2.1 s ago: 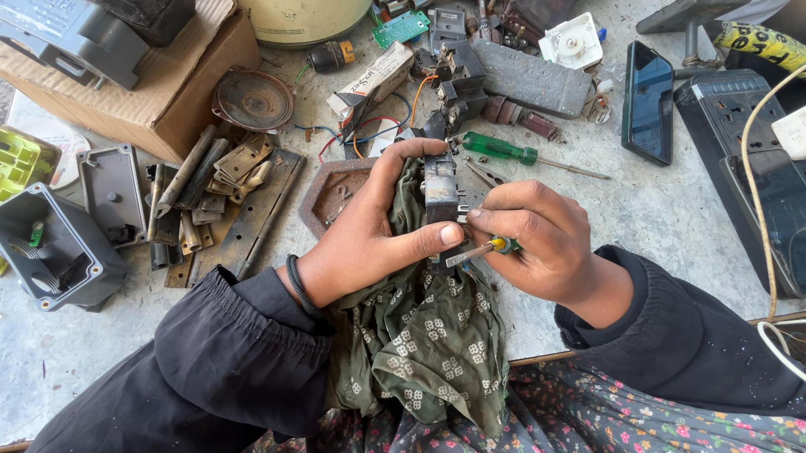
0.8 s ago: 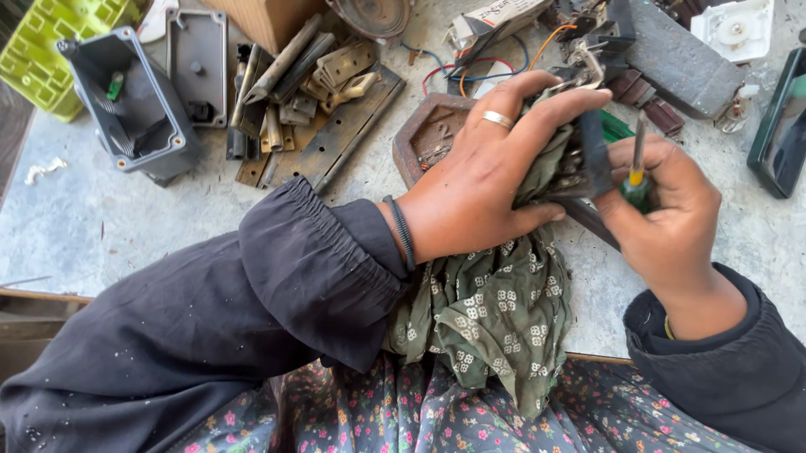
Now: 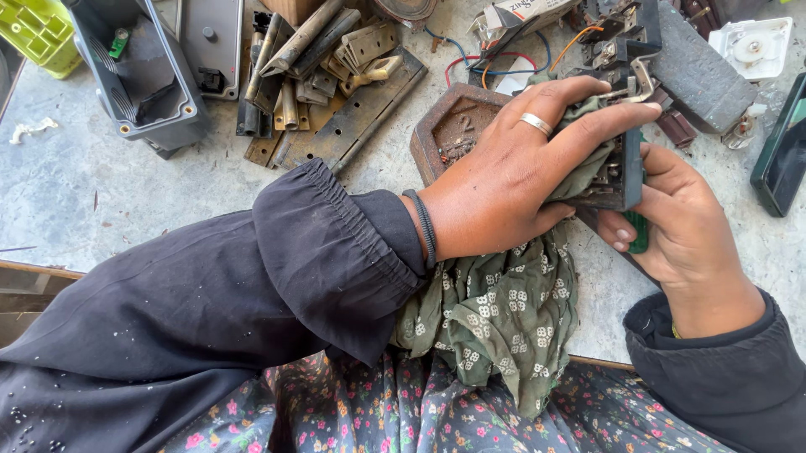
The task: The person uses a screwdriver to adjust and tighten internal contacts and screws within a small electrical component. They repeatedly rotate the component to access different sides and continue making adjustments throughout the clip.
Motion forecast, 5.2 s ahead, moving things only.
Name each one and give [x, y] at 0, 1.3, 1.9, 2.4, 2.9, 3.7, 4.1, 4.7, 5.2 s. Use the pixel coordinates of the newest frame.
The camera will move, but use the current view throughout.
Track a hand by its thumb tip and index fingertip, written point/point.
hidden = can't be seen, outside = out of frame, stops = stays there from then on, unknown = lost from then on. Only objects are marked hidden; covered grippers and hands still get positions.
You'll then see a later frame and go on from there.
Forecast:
black electrical switch block: [615, 164] [639, 175] [651, 194] [674, 196] [648, 188] [593, 105] [566, 123] [584, 119] [602, 114]
green screwdriver with yellow collar: [637, 216] [693, 212] [649, 276] [725, 218] [729, 178] [581, 274] [659, 212] [653, 195] [654, 201]
green patterned cloth: [497, 302] [503, 308] [504, 301] [502, 295] [493, 292] [495, 273] [492, 283] [498, 306] [498, 306]
small metal contact: hidden hidden [628, 225] [680, 184] hidden hidden [630, 221] [619, 203] [602, 204]
left hand: [565, 209]/[649, 107] [588, 239]/[636, 116] [592, 252]/[636, 138] [595, 236]/[630, 130] [587, 222]/[615, 129] [562, 89]/[542, 41] [583, 107]/[549, 66] [586, 205]/[618, 149] [591, 209]/[605, 190]
right hand: [622, 182]/[612, 170] [642, 225]/[644, 211] [617, 247]/[654, 233] [684, 191]/[701, 182] [685, 174]/[688, 174] [568, 283]/[560, 255] [647, 240]/[633, 196] [638, 215]/[618, 192] [614, 227]/[614, 196]

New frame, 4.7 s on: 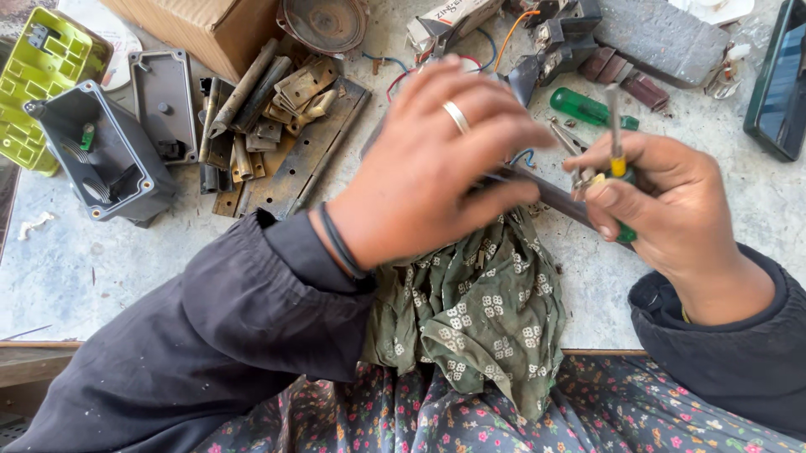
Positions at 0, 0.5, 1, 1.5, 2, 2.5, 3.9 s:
green screwdriver with yellow collar: [617, 165] [616, 172] [613, 175] [594, 166] [592, 196] [595, 192] [613, 189]
small metal contact: [584, 180] [556, 188] [555, 199] [560, 191] [550, 188] [551, 189] [573, 198]
left hand: [527, 197]/[537, 137] [536, 198]/[544, 178] [541, 210]/[547, 183] [541, 209]/[543, 184] [525, 189]/[537, 175] [527, 189]/[535, 178] [515, 194]/[564, 189]
right hand: [603, 190]/[584, 168] [579, 208]/[576, 174] [573, 202]/[575, 187] [571, 192]/[584, 132] [555, 209]/[570, 172] [548, 213]/[572, 179] [581, 206]/[582, 161]

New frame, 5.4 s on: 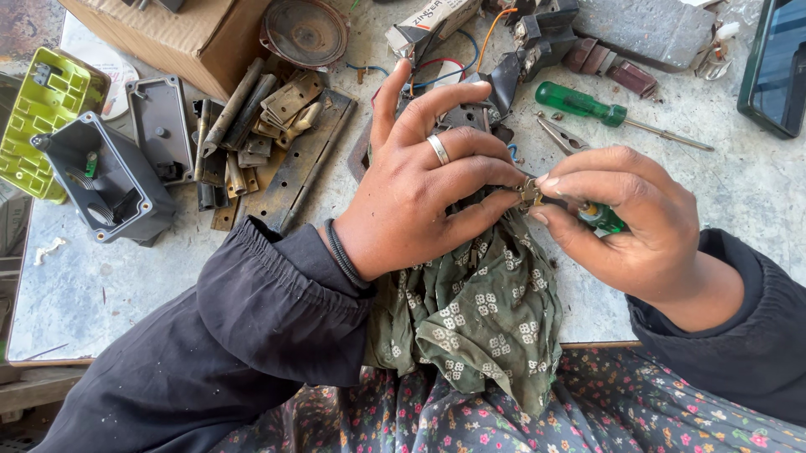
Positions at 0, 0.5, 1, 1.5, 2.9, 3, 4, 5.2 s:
black electrical switch block: [463, 122] [463, 122] [463, 122] [463, 122] [463, 122] [463, 122] [471, 83] [474, 124]
green screwdriver with yellow collar: [589, 211] [599, 194] [587, 216] [618, 193] hidden hidden outside [566, 146]
small metal contact: [530, 193] [533, 188] [534, 200] [544, 169] hidden hidden hidden hidden
left hand: [513, 198]/[510, 181] [514, 197]/[513, 178] [524, 216]/[510, 197] [522, 199]/[522, 163] [515, 141]/[528, 106] [514, 145]/[528, 111] [472, 174]/[487, 157] [496, 154]/[480, 28]
right hand: [538, 205]/[557, 183] [547, 194]/[569, 175] [548, 203]/[568, 196] [568, 174]/[583, 169] unknown

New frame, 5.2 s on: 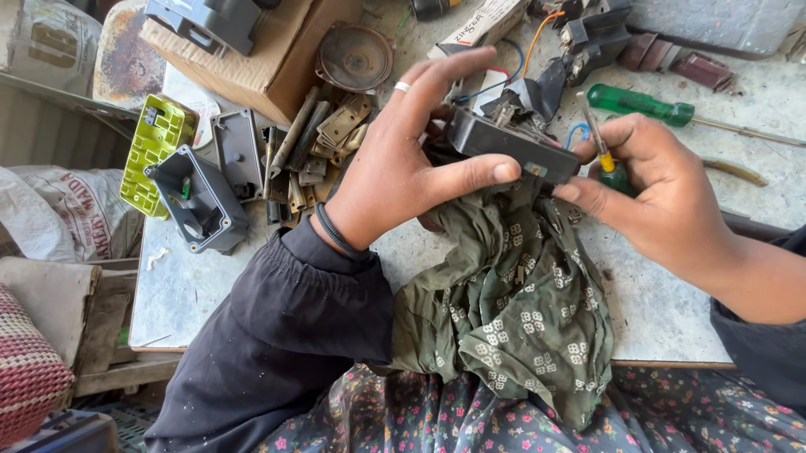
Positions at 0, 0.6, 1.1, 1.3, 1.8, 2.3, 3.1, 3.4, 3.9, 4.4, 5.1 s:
black electrical switch block: [514, 141] [540, 107] [546, 102] [555, 105] [595, 84] [567, 116] [515, 176] [510, 170] [511, 178] [492, 179] [500, 184]
green screwdriver with yellow collar: [606, 161] [624, 162] [626, 143] [635, 137] [688, 117] [665, 129] [615, 159] [588, 190] [595, 187] [602, 185] [596, 206]
green patterned cloth: [516, 289] [516, 289] [516, 289] [516, 289] [507, 276] [486, 247] [500, 300] stops
left hand: [509, 179]/[484, 60] [483, 109]/[487, 73] [492, 125]/[487, 62] [499, 144]/[500, 81] [482, 212]/[494, 131] [399, 48]/[385, 1] [479, 120]/[548, 121] [465, 125]/[527, 101] [486, 150]/[525, 112] [436, 109]/[527, 103] [443, 116]/[534, 107]
right hand: [572, 190]/[583, 154] [618, 128]/[595, 101] [637, 107]/[603, 111] [660, 100]/[629, 115] [729, 75]/[685, 100] [700, 90]/[668, 127] [600, 175]/[597, 130] [570, 202]/[560, 157] [591, 201]/[560, 158] [578, 191]/[573, 145] [571, 205]/[568, 149]

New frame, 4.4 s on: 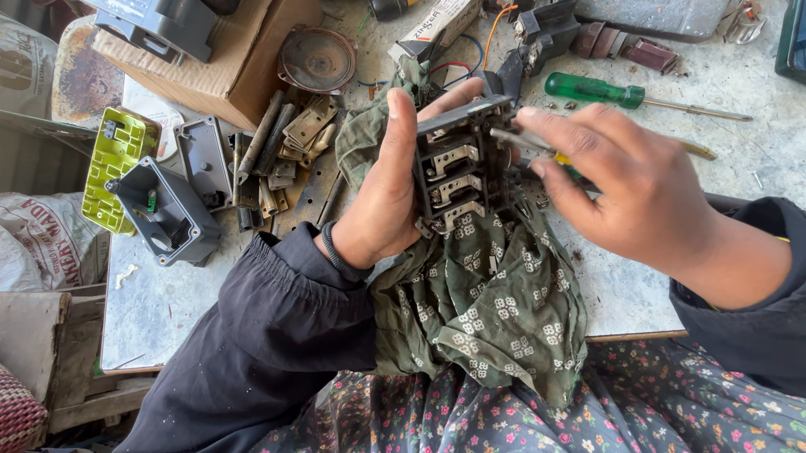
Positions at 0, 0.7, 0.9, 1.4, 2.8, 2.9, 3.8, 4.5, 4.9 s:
black electrical switch block: [461, 164] [468, 168] [439, 163] [452, 195] [457, 156] [460, 156] [469, 152] [475, 153] [457, 167]
green screwdriver with yellow collar: [562, 157] [558, 179] [564, 193] [580, 210] [567, 122] [571, 123] [580, 127] [565, 136] [591, 136]
left hand: [391, 92]/[485, 83] [398, 98]/[491, 86] [326, 87]/[481, 77] [350, 103]/[495, 136] [389, 113]/[469, 94] [393, 114]/[470, 94] [417, 135]/[469, 100] [425, 136]/[477, 101] [346, 113]/[468, 93]
right hand: [541, 166]/[530, 119] [535, 181]/[525, 124] [541, 188]/[538, 135] [557, 195]/[553, 151] [592, 143]/[537, 108] [595, 144]/[539, 110] [603, 148]/[547, 116] [580, 153]/[526, 123] [596, 145]/[551, 129]

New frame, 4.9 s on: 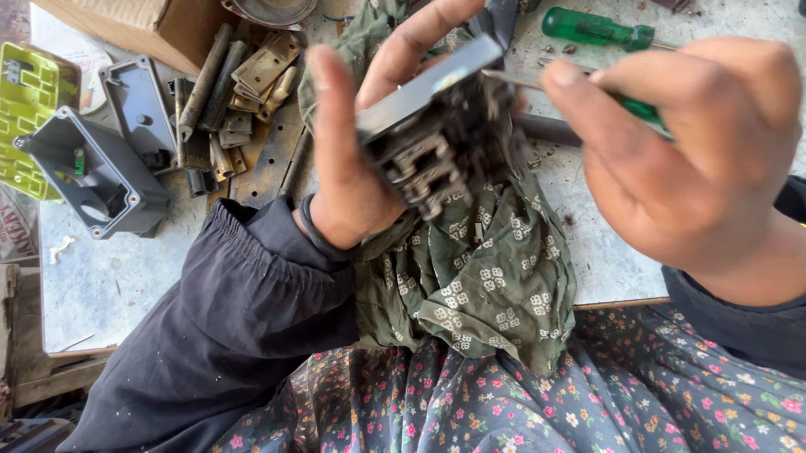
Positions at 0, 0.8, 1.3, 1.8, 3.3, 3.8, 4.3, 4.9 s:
black electrical switch block: [441, 128] [440, 129] [458, 126] [450, 126] [530, 144] [513, 154] [492, 161] [487, 164]
green screwdriver with yellow collar: [604, 94] [584, 97] [565, 110] [596, 147] [667, 119] [668, 109] [668, 100] hidden
left hand: [294, 50]/[456, 29] [329, 78]/[449, 83] [396, 137]/[456, 75] [338, 55]/[461, 76] [468, 136]/[478, 120] [449, 154]/[459, 137] [439, 159]/[451, 140] [439, 161]/[453, 139]
right hand: [605, 105]/[559, 84] [607, 111]/[545, 85] [583, 130]/[528, 93] [571, 142]/[552, 119] [608, 129]/[597, 107] [625, 134]/[610, 114] [640, 143]/[624, 124] [636, 150]/[621, 131]

